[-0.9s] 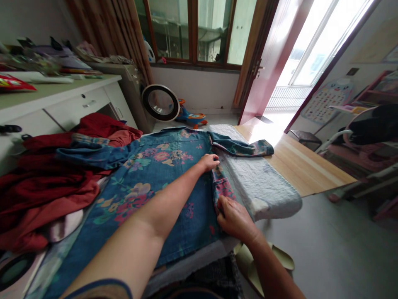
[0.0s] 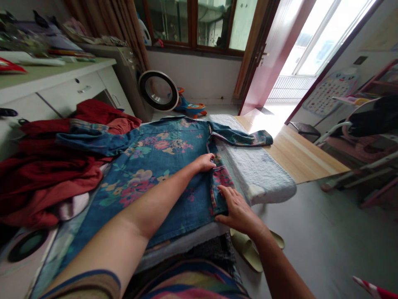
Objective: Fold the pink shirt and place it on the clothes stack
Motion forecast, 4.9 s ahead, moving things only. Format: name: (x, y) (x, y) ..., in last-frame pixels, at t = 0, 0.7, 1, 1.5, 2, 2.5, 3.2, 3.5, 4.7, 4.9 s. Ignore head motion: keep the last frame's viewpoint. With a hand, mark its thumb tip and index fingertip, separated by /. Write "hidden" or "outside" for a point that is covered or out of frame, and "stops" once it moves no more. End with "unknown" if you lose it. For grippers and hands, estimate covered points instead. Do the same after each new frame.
left hand: (214, 167)/(216, 160) (223, 195)/(210, 180) (220, 195)/(220, 189) (217, 154)/(216, 148) (209, 146)/(211, 140) (191, 156)/(194, 150) (201, 159)/(204, 153) (217, 177)/(218, 167) (219, 176)/(213, 162) (219, 176)/(214, 163)
right hand: (219, 216)/(216, 188) (227, 214)/(220, 196) (225, 206)/(216, 198) (225, 206)/(216, 202) (218, 208)/(211, 205) (206, 218)/(201, 217) (196, 231)/(191, 213) (215, 196)/(210, 187) (227, 162)/(222, 158) (227, 152)/(224, 147)

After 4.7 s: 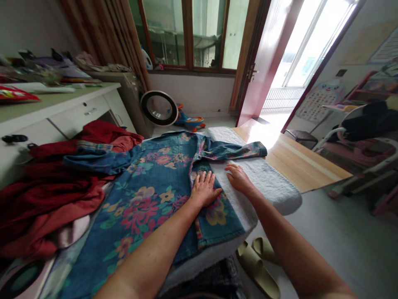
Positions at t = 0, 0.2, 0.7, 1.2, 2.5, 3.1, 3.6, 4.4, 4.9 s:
blue floral shirt: (169, 188) (171, 188) (170, 189) (167, 187) (163, 179) (161, 182) (162, 183) (162, 181) (166, 178)
left hand: (222, 189)/(216, 175) (222, 189)/(216, 176) (205, 162)/(206, 154) (204, 166)/(203, 158) (176, 144)/(187, 146) (178, 148)/(174, 139) (162, 154)/(153, 149) (185, 142)/(186, 138) (197, 136)/(195, 131)
right hand: (229, 174)/(224, 170) (229, 164)/(225, 159) (230, 159)/(227, 157) (220, 139)/(218, 140) (191, 148)/(185, 145) (205, 152)/(204, 148) (200, 155)/(201, 151) (201, 153)/(201, 154) (200, 153)/(201, 154)

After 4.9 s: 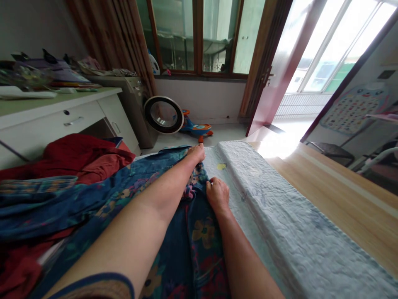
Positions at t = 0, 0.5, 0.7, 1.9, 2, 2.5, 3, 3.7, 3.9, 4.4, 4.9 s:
blue floral shirt: (159, 223) (163, 222) (163, 222) (169, 216) stops
right hand: (209, 182)/(209, 183) (210, 182)/(210, 185) (212, 181)/(211, 183) (216, 183)/(214, 178) (216, 183)/(215, 178) (216, 183)/(214, 179) (216, 184)/(214, 180) (215, 184)/(214, 180) (212, 181)/(213, 184) (217, 184)/(213, 185) (216, 185)/(213, 186)

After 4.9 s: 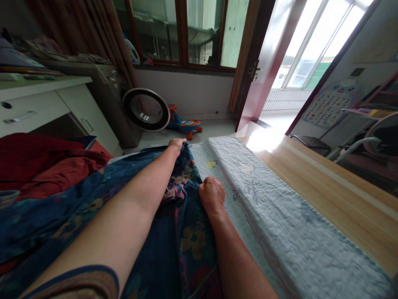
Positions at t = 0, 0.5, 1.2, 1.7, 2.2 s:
left hand: (187, 140)/(186, 141) (186, 140)/(185, 141) (188, 139)/(186, 140) (190, 145)/(188, 144) (190, 153)/(193, 147)

